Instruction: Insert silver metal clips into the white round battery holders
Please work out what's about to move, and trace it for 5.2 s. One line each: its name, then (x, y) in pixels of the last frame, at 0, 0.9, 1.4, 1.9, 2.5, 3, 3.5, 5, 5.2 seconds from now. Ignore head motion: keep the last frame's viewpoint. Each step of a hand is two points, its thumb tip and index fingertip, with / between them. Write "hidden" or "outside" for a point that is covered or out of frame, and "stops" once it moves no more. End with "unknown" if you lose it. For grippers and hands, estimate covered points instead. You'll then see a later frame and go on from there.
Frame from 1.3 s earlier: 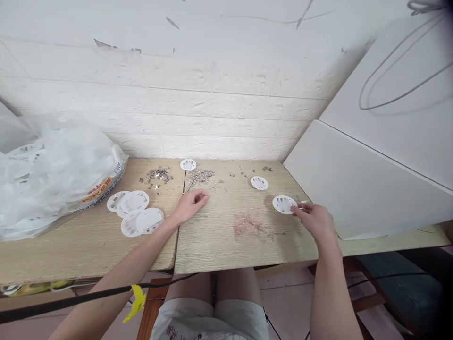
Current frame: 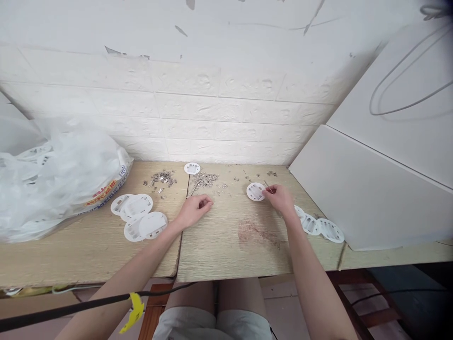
white round battery holder: (299, 213) (289, 213) (275, 215) (315, 216) (313, 218) stops
white round battery holder: (256, 192) (257, 217) (257, 217) (257, 217) (257, 217) (279, 212) (324, 222) stops
white round battery holder: (153, 225) (153, 225) (153, 225) (153, 225) (153, 225) (154, 224) (155, 224) (210, 204) (225, 197)
small thin screwdriver: (268, 187) (303, 213) (314, 214) (326, 215) hidden hidden hidden (238, 177) (243, 179)
left hand: (212, 203)/(211, 208) (212, 204)/(211, 207) (212, 203)/(211, 208) (212, 204)/(211, 208) (212, 203)/(212, 208) (174, 220)/(181, 211) (160, 231)/(159, 209) (218, 208)/(212, 191) (233, 200)/(226, 186)
right hand: (264, 191)/(266, 192) (290, 207)/(292, 209) (280, 209)/(284, 216) (319, 214)/(320, 221) (287, 212)/(292, 208) (276, 218)/(283, 210) (316, 221)/(322, 217) (242, 180)/(238, 183) (241, 180)/(240, 185)

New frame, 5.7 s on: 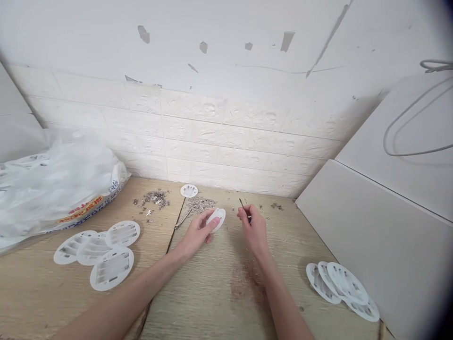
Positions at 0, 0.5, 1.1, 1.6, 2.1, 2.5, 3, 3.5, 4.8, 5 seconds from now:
white round battery holder: (216, 220) (216, 220) (214, 225) (214, 226) (213, 226) (215, 227) (218, 225) (207, 209) (190, 190) (190, 190)
small thin screwdriver: (245, 210) (233, 216) (235, 215) (235, 216) (234, 214) (233, 215) (236, 212) (239, 210) (235, 217) (236, 218)
left hand: (220, 217)/(221, 214) (211, 207)/(226, 214) (219, 222)/(224, 217) (220, 224)/(222, 219) (220, 224)/(220, 220) (221, 224)/(221, 219) (221, 225)/(224, 220) (207, 210)/(203, 205) (126, 249)/(133, 232) (125, 247)/(135, 238)
right hand: (240, 208)/(240, 215) (228, 217)/(222, 214) (228, 217)/(223, 216) (226, 218)/(223, 216) (226, 219)/(223, 218) (225, 219)/(223, 218) (228, 215)/(226, 214) (231, 213)/(230, 212) (228, 218)/(225, 218) (230, 217)/(225, 218)

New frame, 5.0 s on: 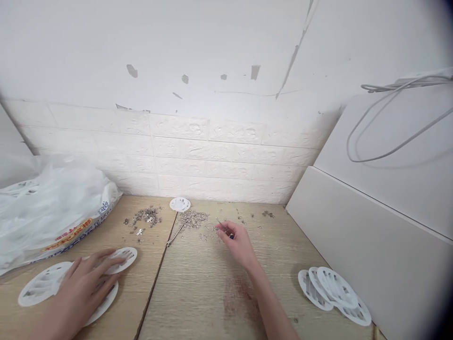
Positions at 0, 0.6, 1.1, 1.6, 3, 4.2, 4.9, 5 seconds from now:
white round battery holder: (118, 261) (175, 241) (211, 238) (209, 238) (205, 239) (196, 241) (198, 246) (197, 247)
small thin screwdriver: (226, 230) (226, 229) (224, 221) (225, 220) (226, 221) (220, 226) stops
left hand: (114, 271)/(125, 260) (169, 254)/(179, 238) (208, 249)/(217, 226) (211, 240)/(208, 224) (208, 245)/(204, 224) (204, 238)/(201, 227) (208, 240)/(206, 232) (207, 240)/(206, 233)

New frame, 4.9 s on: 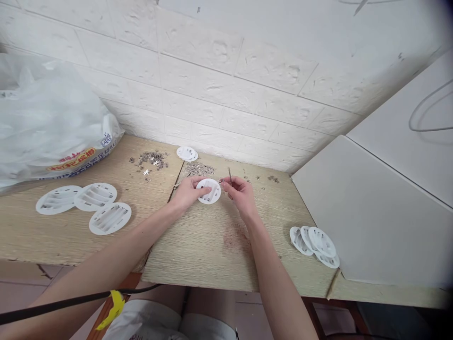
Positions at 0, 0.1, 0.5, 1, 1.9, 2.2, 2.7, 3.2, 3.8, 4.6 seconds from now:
small thin screwdriver: (231, 177) (231, 177) (224, 181) (223, 185) (224, 185) (237, 175) (227, 183) (223, 184) stops
left hand: (217, 189)/(214, 181) (216, 188)/(214, 182) (207, 185)/(212, 184) (206, 185)/(212, 187) (208, 186)/(213, 189) (209, 185)/(211, 183) (214, 188)/(216, 181) (217, 187)/(218, 185) stops
right hand: (222, 182)/(221, 182) (223, 183)/(221, 182) (216, 186)/(214, 186) (215, 188)/(214, 190) (214, 191)/(214, 193) (224, 181)/(223, 181) (219, 183)/(216, 181) (219, 183)/(216, 185) stops

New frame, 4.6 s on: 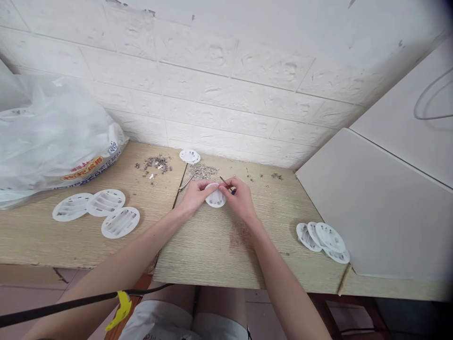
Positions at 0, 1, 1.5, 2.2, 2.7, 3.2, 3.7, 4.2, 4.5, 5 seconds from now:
white round battery holder: (216, 195) (217, 196) (217, 198) (223, 187) (213, 180) (213, 185) (214, 185) (211, 181) (215, 185) (212, 193)
small thin screwdriver: (227, 185) (227, 183) (227, 179) (238, 175) (227, 185) (223, 187) (221, 187) (224, 183) (229, 178) (223, 184)
left hand: (220, 185)/(221, 186) (220, 185)/(221, 186) (222, 186)/(221, 188) (223, 187)/(225, 178) (209, 169)/(216, 174) (216, 176)/(216, 175) (217, 177)/(217, 176) (209, 169)/(214, 176) (216, 180)/(218, 179) (216, 187)/(214, 184)
right hand: (221, 187)/(221, 188) (221, 187)/(221, 188) (218, 187)/(221, 189) (226, 181)/(230, 181) (225, 185)/(222, 190) (225, 187)/(221, 192) (222, 187)/(219, 192) (225, 185)/(220, 184) stops

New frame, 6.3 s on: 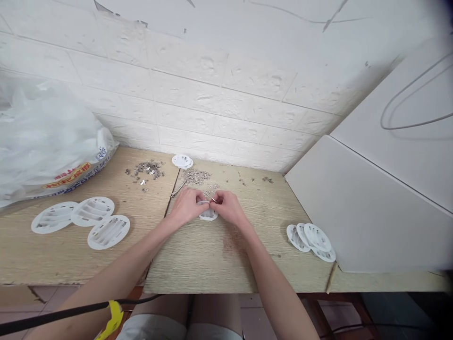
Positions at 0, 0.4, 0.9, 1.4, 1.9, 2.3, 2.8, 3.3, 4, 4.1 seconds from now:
white round battery holder: (208, 209) (208, 208) (210, 200) (210, 188) (208, 190) (210, 194) (208, 188) (209, 193) (208, 201) (207, 201)
small thin screwdriver: (210, 198) (211, 199) (220, 191) (226, 186) (218, 192) (217, 195) (221, 192) (223, 188) (218, 192) (217, 191)
left hand: (208, 204)/(208, 204) (208, 204)/(208, 204) (212, 189)/(214, 189) (207, 180)/(209, 178) (210, 183)/(209, 179) (215, 189)/(212, 184) (207, 180)/(209, 180) (207, 181)/(212, 183) (212, 195)/(212, 193) (210, 194)/(210, 193)
right hand: (213, 205)/(215, 206) (213, 205)/(213, 207) (214, 195)/(217, 195) (218, 186)/(216, 192) (217, 191)/(217, 197) (215, 194)/(215, 201) (217, 190)/(214, 191) (215, 189)/(215, 188) (212, 194)/(213, 192) (213, 194)/(213, 190)

